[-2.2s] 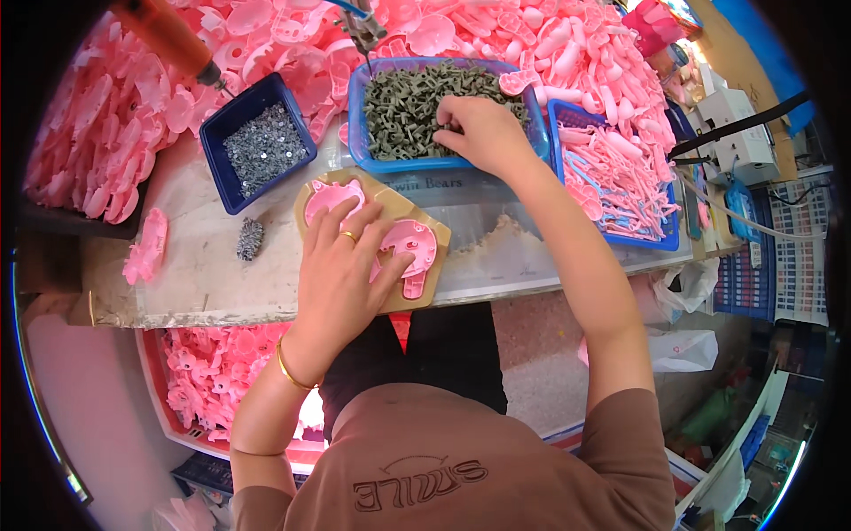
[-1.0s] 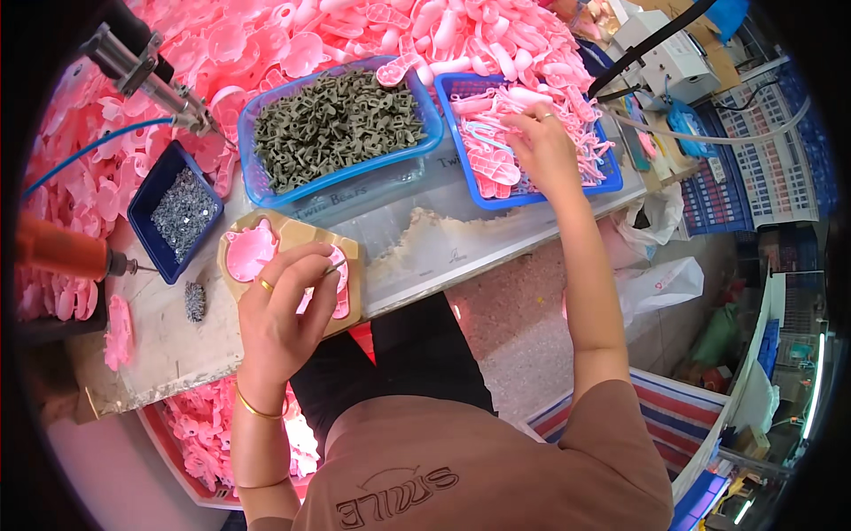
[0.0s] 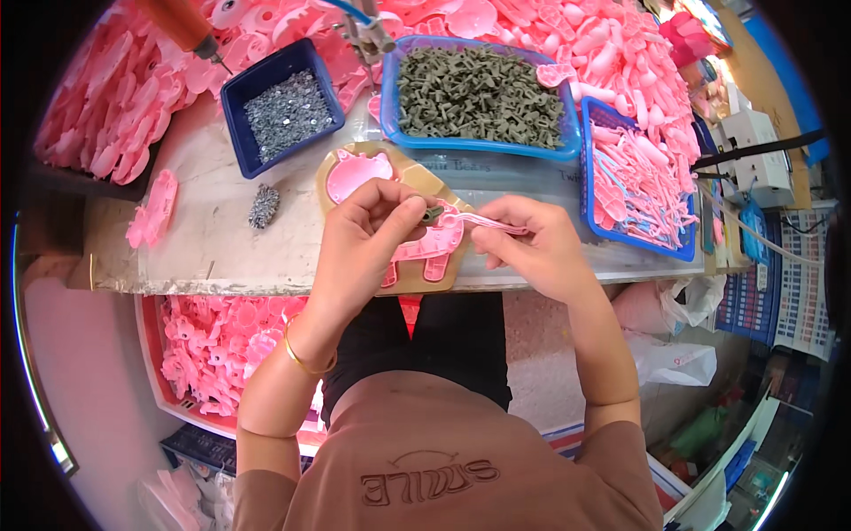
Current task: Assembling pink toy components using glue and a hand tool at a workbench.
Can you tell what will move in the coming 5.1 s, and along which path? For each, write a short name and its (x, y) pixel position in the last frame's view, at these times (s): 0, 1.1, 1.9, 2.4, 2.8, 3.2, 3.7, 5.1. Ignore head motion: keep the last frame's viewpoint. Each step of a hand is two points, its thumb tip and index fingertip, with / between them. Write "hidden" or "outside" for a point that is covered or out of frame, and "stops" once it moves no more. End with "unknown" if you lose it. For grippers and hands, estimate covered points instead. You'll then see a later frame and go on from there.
dark green plastic connector: (431, 214) (425, 234) (378, 234) (380, 233) (382, 237) (377, 232) (378, 231) hidden
pink link rod with ring: (481, 222) (450, 233) (390, 235) (390, 235) (392, 238) (391, 235) (392, 233) (407, 232)
left hand: (421, 200)/(427, 204) (414, 211)/(418, 219) (364, 238)/(367, 219) (379, 270)/(381, 237) (380, 273)/(378, 240) (364, 260)/(367, 226) (364, 264)/(364, 228) (388, 273)/(380, 239)
right hand: (470, 237)/(465, 227) (446, 234)/(445, 226) (399, 239)/(399, 228) (398, 236)/(398, 224) (396, 236)/(395, 228) (399, 233)/(398, 225) (401, 233)/(399, 220) (424, 234)/(425, 222)

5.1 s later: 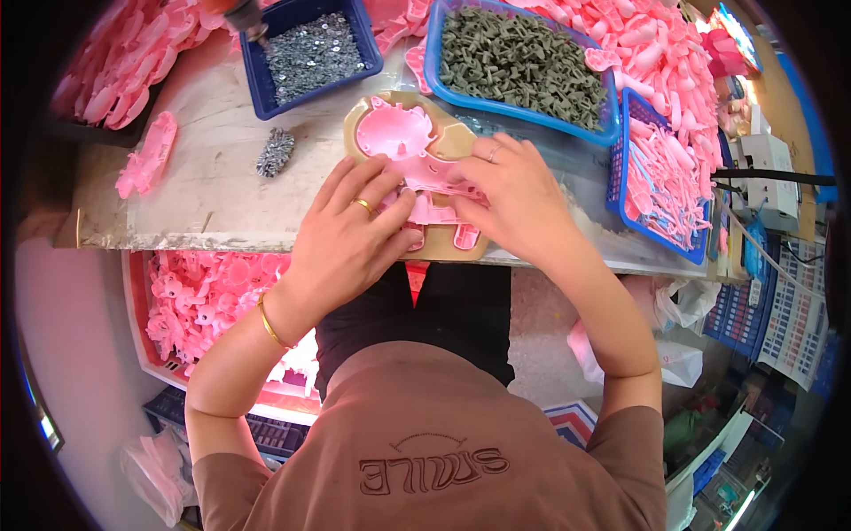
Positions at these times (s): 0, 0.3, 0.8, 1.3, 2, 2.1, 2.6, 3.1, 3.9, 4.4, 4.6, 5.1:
orange electric screwdriver: (237, 11) (237, 11) outside outside outside outside (552, 30) (586, 59) (474, 9) (161, 20) stops
black and metal pneumatic tool with blue hose: outside outside outside outside outside hidden hidden hidden hidden outside (551, 2) (522, 52)
left hand: (412, 236)/(408, 199) (411, 237)/(409, 197) (407, 229)/(406, 192) (307, 87)/(299, 83) (383, 137)/(374, 122) (395, 150)/(383, 134) (440, 204)/(433, 168) (452, 222)/(455, 194) (438, 233)/(440, 193) stops
right hand: (454, 198)/(458, 186) (459, 198)/(471, 191) (413, 162)/(417, 127) unknown

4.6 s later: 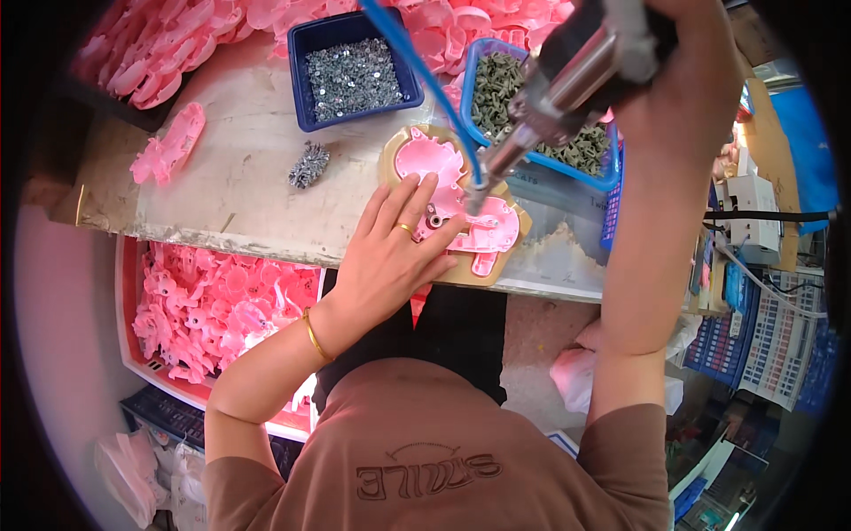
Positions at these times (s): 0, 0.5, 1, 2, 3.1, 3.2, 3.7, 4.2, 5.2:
black and metal pneumatic tool with blue hose: (585, 73) (555, 110) (510, 52) outside stops
pink toy leg piece: hidden hidden hidden (546, 308) (446, 246) (441, 244) (438, 233) (440, 252) (440, 252)
pink toy leg piece: hidden hidden hidden hidden hidden hidden (586, 234) (490, 251) (484, 263)
left hand: (449, 260)/(461, 221) (447, 262)/(459, 222) (411, 270)/(411, 251) (480, 340)/(521, 322) (426, 289)/(436, 274) (421, 284)/(429, 270) (424, 268)/(435, 257) (266, 197)/(254, 169) (422, 262)/(443, 222)

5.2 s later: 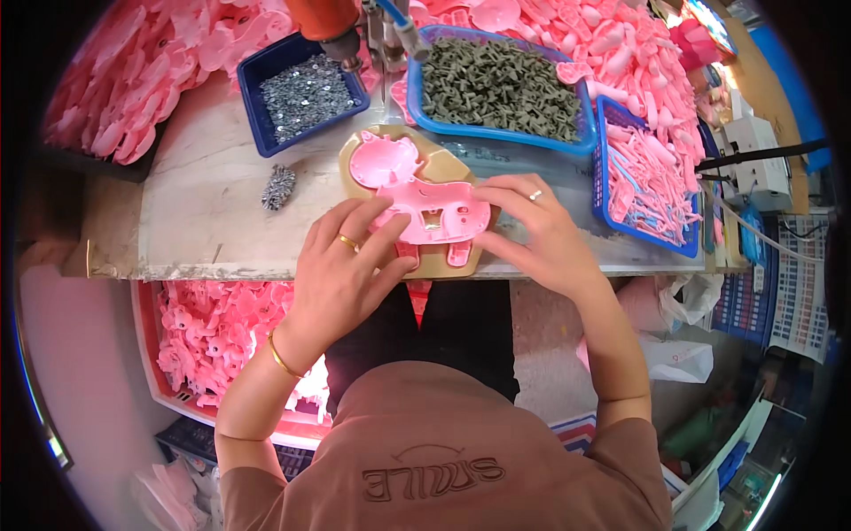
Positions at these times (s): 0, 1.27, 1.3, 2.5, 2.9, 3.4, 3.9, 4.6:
dark green plastic connector: hidden (491, 82) (498, 85) (475, 226) (467, 227) (481, 212) (470, 216) (434, 232)
pink link rod with ring: hidden hidden hidden hidden (687, 192) (514, 221) (487, 225) (448, 232)
left hand: (397, 260)/(406, 217) (433, 244)/(430, 189) (432, 244)/(430, 190) (469, 224)/(473, 208) (460, 219)/(462, 208) (468, 198)/(466, 201) (461, 200)/(461, 206) (429, 211)/(434, 214)
right hand: (482, 245)/(477, 195) (488, 66)/(485, 60) (494, 67)/(490, 61) (648, 181)/(650, 170) (688, 186)/(686, 185) (535, 226)/(547, 218) unknown

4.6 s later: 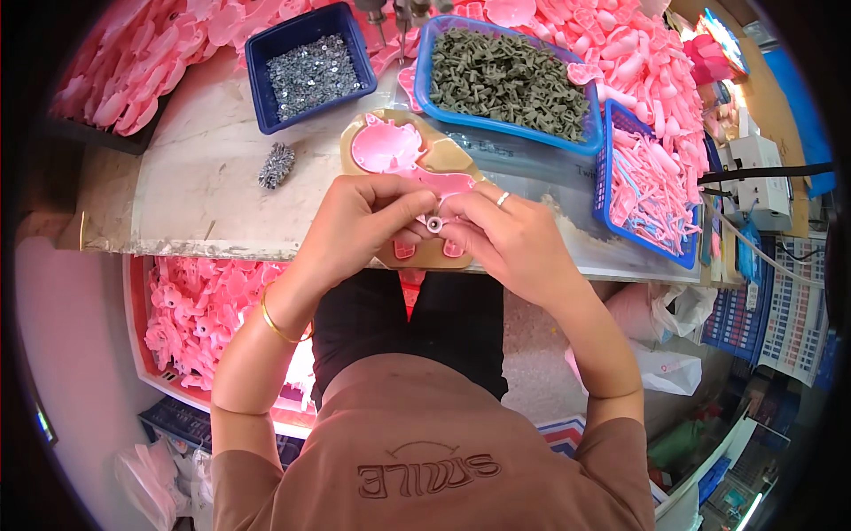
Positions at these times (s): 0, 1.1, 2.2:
dark green plastic connector: (433, 222) (400, 204) hidden
pink link rod with ring: (448, 223) (415, 204) hidden
left hand: (430, 200)/(435, 204) (399, 249)/(395, 217) (403, 247)/(401, 210)
right hand: (449, 234)/(447, 212) (424, 209)/(417, 192) (366, 153)/(367, 101)

